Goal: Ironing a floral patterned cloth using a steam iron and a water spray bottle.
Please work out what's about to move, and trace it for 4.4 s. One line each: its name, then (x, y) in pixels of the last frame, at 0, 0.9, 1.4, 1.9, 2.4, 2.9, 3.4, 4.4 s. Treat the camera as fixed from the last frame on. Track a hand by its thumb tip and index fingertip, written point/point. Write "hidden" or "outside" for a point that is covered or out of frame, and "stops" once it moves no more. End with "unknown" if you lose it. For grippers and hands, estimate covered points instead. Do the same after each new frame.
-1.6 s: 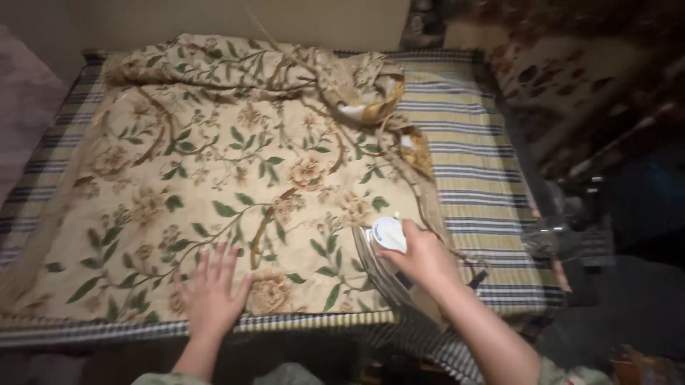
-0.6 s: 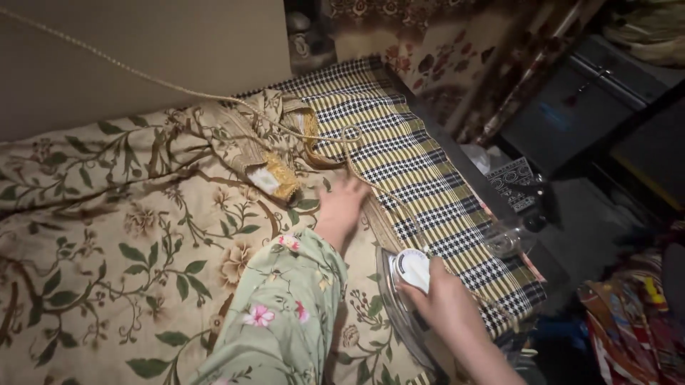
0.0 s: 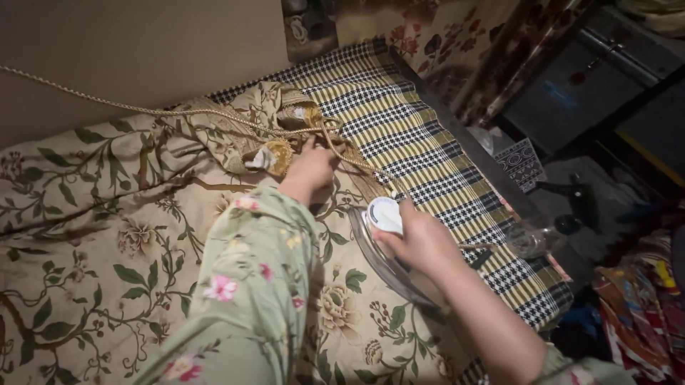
white steam iron: (398, 255) (397, 264) (382, 294) (318, 230) outside (265, 294) (336, 381) outside
beige floral cloth: (198, 257) (182, 306) stops
left hand: (328, 164)/(345, 145) (294, 285)/(272, 258) (254, 328)/(210, 309) (248, 329)/(204, 310) (196, 365)/(161, 344) (182, 370)/(143, 349) (160, 366)/(113, 361) outside
right hand: (374, 236)/(403, 218) (377, 252)/(382, 224) (354, 308)/(368, 278) (276, 221)/(300, 197) outside/(315, 363) (219, 305)/(248, 267) outside/(305, 355) outside/(384, 371)

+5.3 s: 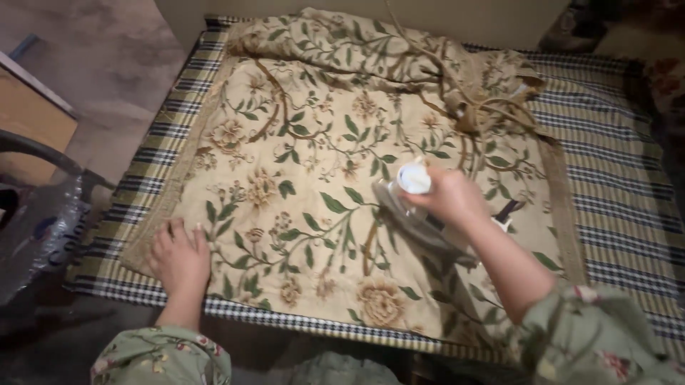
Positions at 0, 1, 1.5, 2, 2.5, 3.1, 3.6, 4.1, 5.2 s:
white steam iron: (433, 214) (491, 173) (388, 198) (371, 135) (282, 170) (269, 104) (226, 122) (212, 141) (204, 187)
beige floral cloth: (359, 176) (363, 163) (363, 155) (338, 140) (331, 129) (319, 124) (285, 108) (281, 120) (279, 144)
left hand: (199, 229)/(179, 220) (181, 174)/(170, 177) (209, 134)/(182, 132) (191, 131)/(180, 130) (204, 100)/(205, 87) (204, 113)/(194, 87) (183, 136)/(170, 141) (180, 171)/(171, 176) (159, 250)/(146, 276)
right hand: (399, 199)/(421, 182) (473, 140)/(499, 139) (361, 197)/(378, 181) (350, 117)/(370, 108) (254, 169)/(280, 150) (238, 87)/(266, 83) (196, 117)/(226, 113) (178, 134)/(208, 116) (162, 190)/(195, 166)

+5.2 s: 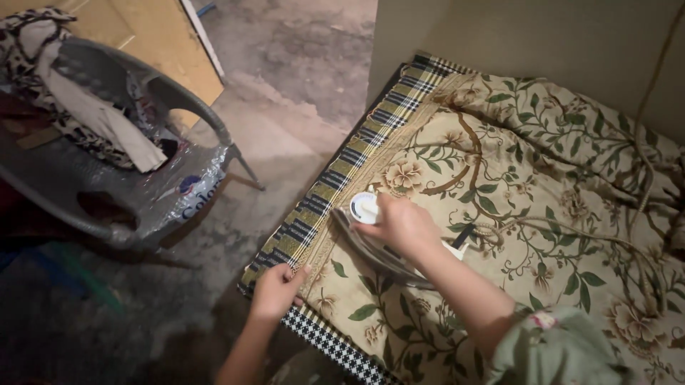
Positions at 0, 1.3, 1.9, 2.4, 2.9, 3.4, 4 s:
white steam iron: (391, 241) (357, 313) (396, 321) (499, 212) (477, 322) (599, 284) outside
beige floral cloth: (498, 235) (519, 247) (519, 247) (519, 247) (519, 247) (519, 247) (608, 310)
left hand: (308, 270)/(290, 290) (268, 302)/(264, 294) (283, 269)/(285, 252) (357, 264)/(344, 230) (352, 263)/(337, 228) (339, 264)/(320, 245) (337, 264)/(311, 252)
right hand: (353, 229)/(386, 214) (313, 316)/(346, 281) (364, 344)/(380, 294) (476, 183)/(500, 198) (446, 312)/(462, 280) (580, 244)/(599, 258) outside/(591, 362)

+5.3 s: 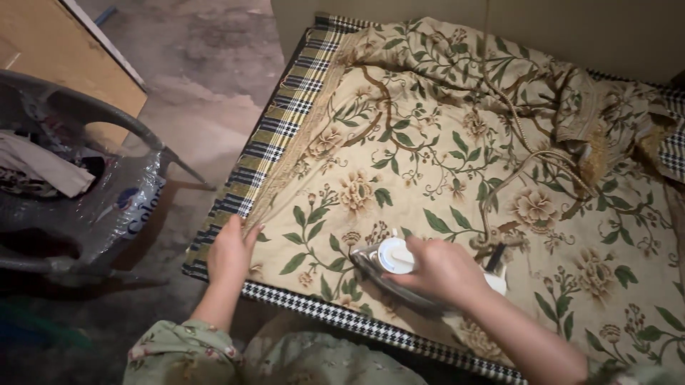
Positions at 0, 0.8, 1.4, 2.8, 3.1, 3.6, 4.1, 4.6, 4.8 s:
white steam iron: (423, 275) (373, 284) (349, 227) (582, 346) (595, 378) (463, 349) (402, 370) (440, 274) (476, 228)
beige floral cloth: (460, 192) (426, 187) (422, 186) (488, 211) (492, 213) (470, 214) (429, 209) (447, 189) (461, 179)
left hand: (261, 227)/(242, 225) (256, 209)/(237, 210) (256, 209)/(237, 208) (273, 241)/(245, 253) (260, 241)/(234, 246) (253, 242)/(228, 248) (249, 238)/(228, 239) (261, 209)/(243, 206) (267, 207)/(252, 208)
right hand: (391, 279)/(416, 259) (347, 312)/(353, 264) (315, 212)/(338, 197) (552, 325)/(573, 301) (564, 378)/(584, 348) (429, 367)/(453, 333) outside/(381, 343) (414, 271)/(440, 246) (450, 212)/(475, 191)

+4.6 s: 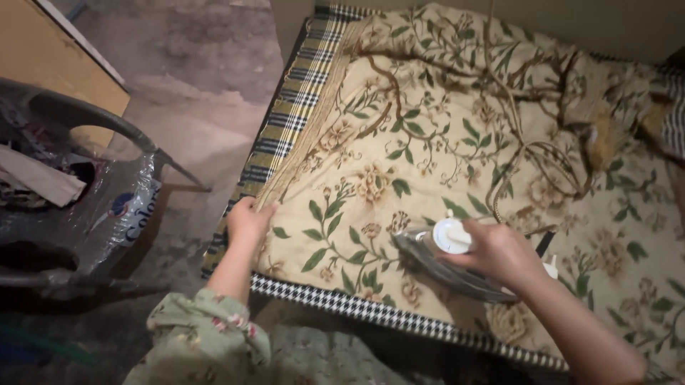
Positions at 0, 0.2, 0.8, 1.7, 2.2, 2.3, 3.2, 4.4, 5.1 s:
white steam iron: (469, 260) (498, 213) (423, 241) (325, 171) (326, 125) (329, 127) (361, 251) (437, 231) (564, 170)
beige floral cloth: (476, 176) (488, 165) (471, 141) (415, 122) (407, 130) (414, 135) (454, 169) stops
left hand: (278, 206)/(257, 204) (283, 204)/(267, 205) (300, 136)/(301, 148) (288, 113)/(293, 107) (274, 195)/(259, 200) (279, 213)/(260, 213) (258, 196)/(254, 194) (381, 161)/(375, 124) (396, 182)/(396, 147)
right hand: (443, 258)/(466, 232) (473, 199)/(494, 178) (393, 255)/(400, 220) (299, 176)/(319, 152) (297, 110)/(322, 97) (297, 111)/(324, 101) (327, 272)/(341, 236) (410, 224)/(436, 207) (550, 139)/(575, 145)

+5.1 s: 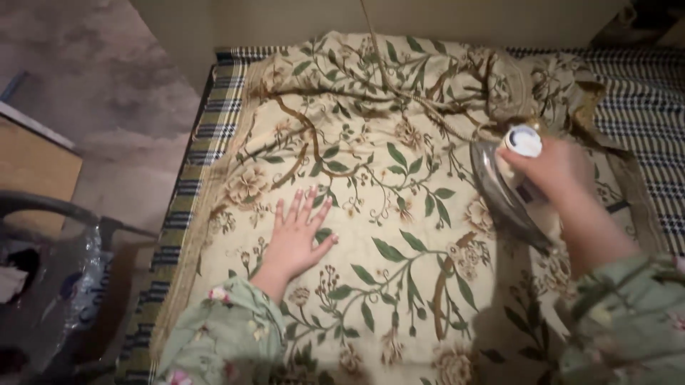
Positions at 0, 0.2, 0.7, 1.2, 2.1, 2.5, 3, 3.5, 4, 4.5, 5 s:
white steam iron: (524, 187) (523, 204) (545, 354) outside outside outside outside (633, 223) (629, 153) (576, 222) (517, 141)
left hand: (336, 240)/(329, 200) (347, 233)/(337, 195) (403, 217)/(397, 179) (401, 219)/(395, 184) (406, 216)/(404, 179) (458, 180)/(445, 145) (463, 178)/(452, 143) (464, 175)/(454, 142) (464, 176)/(453, 142) (324, 142)/(304, 139) (271, 153)/(242, 151)
right hand: (500, 156)/(532, 154) (492, 173)/(521, 172) (507, 340)/(540, 312) outside outside (668, 284)/outside (665, 157)/outside (595, 206)/(620, 199) (599, 110)/(627, 119) (540, 232)/(561, 208) (490, 103)/(512, 103)

